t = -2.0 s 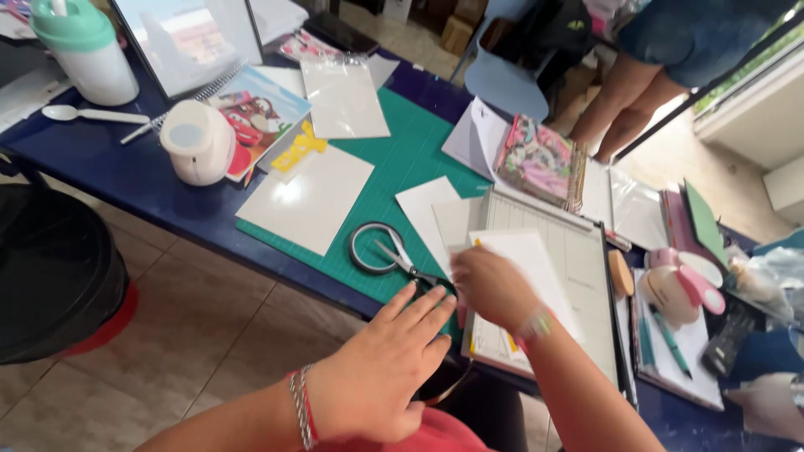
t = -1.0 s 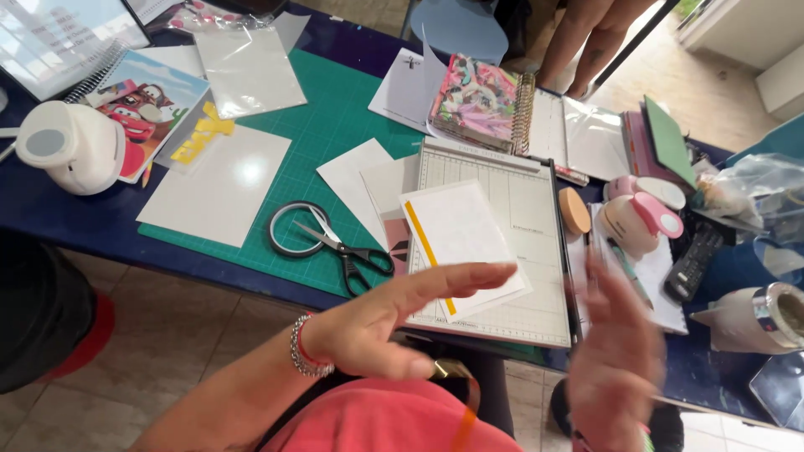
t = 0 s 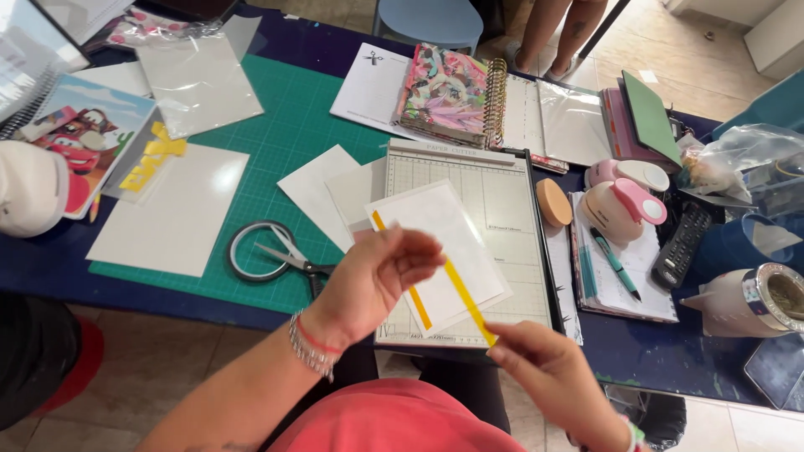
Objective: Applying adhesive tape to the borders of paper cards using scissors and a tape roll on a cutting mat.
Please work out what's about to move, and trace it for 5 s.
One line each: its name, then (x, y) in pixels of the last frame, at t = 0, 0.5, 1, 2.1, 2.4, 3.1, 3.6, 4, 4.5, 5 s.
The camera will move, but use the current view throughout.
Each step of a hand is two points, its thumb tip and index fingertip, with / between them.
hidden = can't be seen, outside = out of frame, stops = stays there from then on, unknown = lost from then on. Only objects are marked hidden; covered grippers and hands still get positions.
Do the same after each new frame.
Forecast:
yellow tape strip: (467, 299) (485, 234) (477, 236) (477, 236) (475, 236) (474, 238) (476, 245) (471, 241) (475, 233) (482, 244)
left hand: (403, 235)/(429, 241) (463, 180)/(464, 177) (451, 182)/(455, 181) (455, 185)/(456, 185) (455, 186)/(455, 188) (452, 188)/(452, 189) (450, 190)/(450, 191) (450, 190)/(449, 191) (445, 187)/(454, 172) (482, 230)/(462, 187)
right hand: (493, 353)/(483, 331) (511, 286)/(500, 277) (508, 277)/(510, 273) (503, 275)/(506, 272) (500, 279)/(506, 276) (503, 282)/(505, 282) (483, 241)/(470, 224) (514, 304)/(492, 284) (513, 312)/(500, 292) (514, 312)/(503, 292)

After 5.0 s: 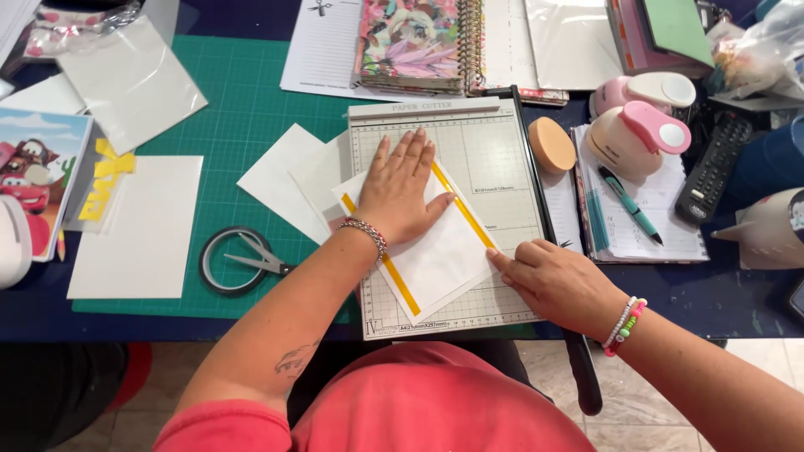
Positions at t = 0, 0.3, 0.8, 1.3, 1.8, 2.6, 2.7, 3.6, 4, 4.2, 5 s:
black-handled scissors: (276, 266) (276, 266) (276, 266) (288, 267) (288, 253) stops
dark tape roll: (235, 260) (235, 260) (235, 260) (235, 260) (213, 272) (270, 372) (278, 373) (270, 365) (266, 365) (267, 363) (232, 350)
yellow tape strip: (462, 207) (450, 195) stops
left hand: (456, 195)/(429, 146) (341, 183)/(314, 132) (224, 328)/(216, 318) (200, 320)/(200, 304) (203, 307)/(204, 300) (239, 430)/(243, 367) (243, 435)/(248, 373) (272, 416)/(272, 384) (259, 413)/(283, 389) (259, 414)/(283, 391) (262, 386)/(239, 360)
right hand: (504, 279)/(490, 259) (508, 277)/(494, 253) (324, 306)/(310, 285) (320, 300)/(321, 267) (309, 283)/(315, 259) (291, 346)/(280, 321) (303, 342)/(290, 322) (307, 375)/(304, 368) (319, 380)/(319, 376) (320, 380)/(325, 379) (312, 383)/(315, 384)

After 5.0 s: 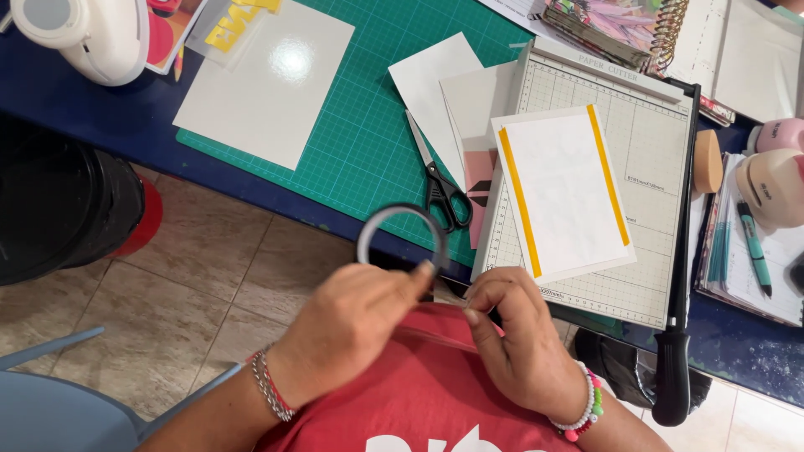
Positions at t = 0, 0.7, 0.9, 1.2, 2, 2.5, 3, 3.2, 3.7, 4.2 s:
black-handled scissors: (432, 171) (432, 171) (432, 171) (432, 171) (432, 171) (427, 176) (449, 234) (406, 273) (366, 241) (386, 194)
dark tape roll: (402, 247) (373, 219) (371, 217) (372, 219) (356, 119) stops
yellow tape strip: hidden hidden hidden hidden (312, 263) (300, 273) (312, 266) (306, 272) (304, 278) (323, 344)
left hand: (407, 294)/(433, 261) (419, 282)/(417, 271) (410, 282)/(411, 276) (400, 288)/(403, 282) (285, 340)/(301, 335) (272, 352)/(294, 331) (302, 359)/(306, 343) (302, 369)/(305, 347) (289, 380)/(299, 353) (241, 353)/(288, 343)
right hand: (476, 310)/(477, 312) (425, 275)/(429, 275) (418, 276)/(423, 275) (388, 212)/(399, 191) (434, 169)/(439, 154) (449, 213)/(455, 178) (466, 254)/(453, 257) (424, 291)/(430, 300) (386, 260)/(395, 267) (394, 248)/(393, 200)

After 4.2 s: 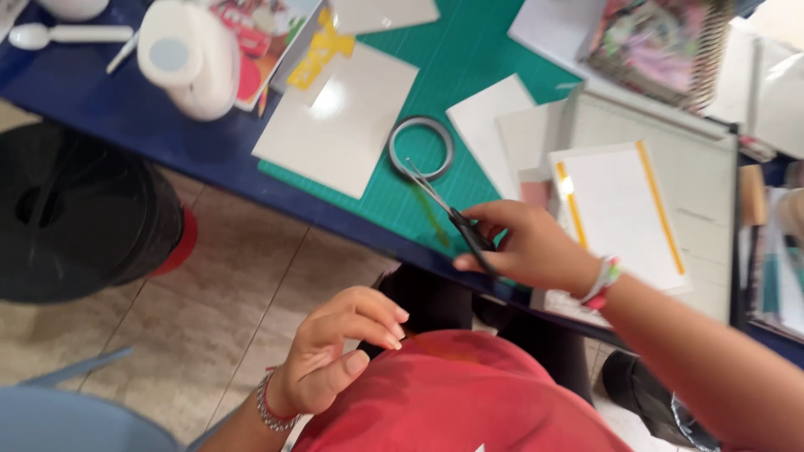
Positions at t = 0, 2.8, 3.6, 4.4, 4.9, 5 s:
black-handled scissors: (455, 216) (471, 204) stops
yellow tape strip: (433, 352) (614, 307) (621, 283) (612, 291) stops
left hand: (364, 356)/(395, 350) (587, 326)/(591, 317) (631, 290)/(629, 277) (629, 291)/(627, 294) (627, 292)/(618, 294) (626, 292)/(618, 295)
right hand: (463, 267)/(460, 222) (679, 314)/(688, 312) (690, 280)/(698, 276) (678, 281)/(683, 276) stops

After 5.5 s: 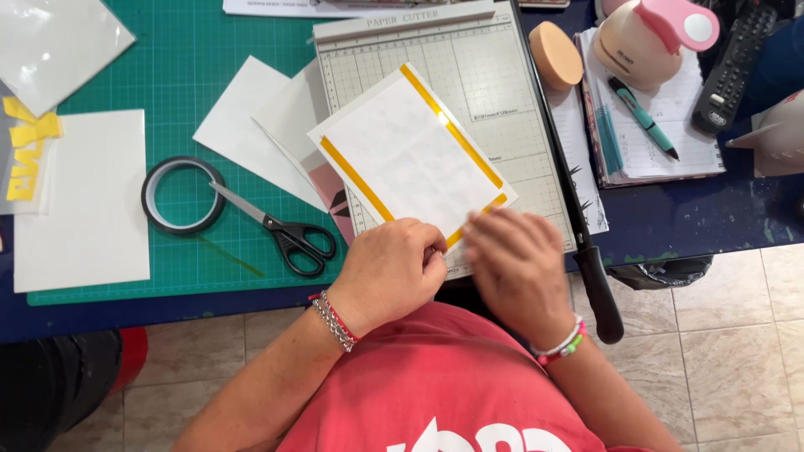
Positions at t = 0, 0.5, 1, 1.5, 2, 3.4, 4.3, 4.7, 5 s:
black-handled scissors: (270, 222) (270, 222) (270, 222) (270, 222) (270, 222) (270, 222) (263, 315) (230, 341) (215, 309)
white card with tape borders: (412, 163) (412, 163) (416, 167) (429, 171) (411, 180) stops
yellow tape strip: (462, 230) (464, 231) (460, 236) (435, 263) stops
yellow tape strip: hidden hidden hidden hidden hidden (135, 371) (115, 403) (95, 422) (97, 421)
left hand: (437, 254)/(434, 259) (436, 254)/(437, 258) (398, 267)/(397, 262) (230, 325)/(230, 315) (266, 274)/(218, 265) outside/(77, 449) outside outside outside
right hand: (467, 248)/(460, 230) (458, 264)/(462, 222) (449, 298)/(441, 241) (431, 318)/(408, 271) (402, 310)/(380, 269) (246, 217)/(255, 192) (296, 333)/(263, 294) (226, 366)/(261, 365) (216, 321)/(244, 327)

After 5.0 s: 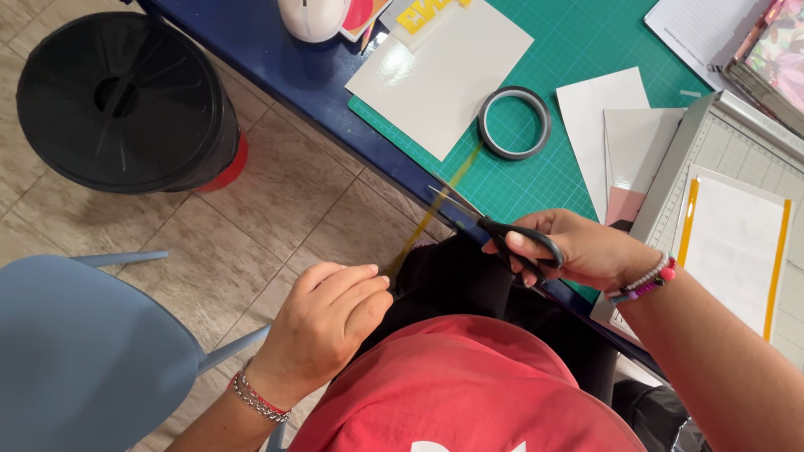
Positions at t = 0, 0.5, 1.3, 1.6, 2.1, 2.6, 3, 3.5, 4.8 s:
black-handled scissors: (486, 225) (483, 223) (487, 230) (486, 239) (492, 242) (517, 236) (510, 247) (526, 246) (581, 236)
yellow tape strip: (412, 241) (417, 236) (414, 234) (404, 233) (399, 225) (333, 253) (355, 255) (523, 203) (788, 211)
left hand: (378, 295)/(385, 301) (378, 290)/(389, 297) (361, 287)/(378, 293) (335, 274)/(356, 271) (320, 254)/(339, 265) (267, 226)/(291, 236) (317, 242)/(332, 249) (413, 230)/(435, 239) (768, 213)/(784, 221)
right hand: (510, 238)/(486, 255) (502, 242)/(481, 252) (497, 258)/(502, 268) (498, 270)/(491, 267) (501, 270)/(491, 270) (517, 265)/(528, 272) (515, 290)/(539, 249) (535, 286)/(552, 245) outside

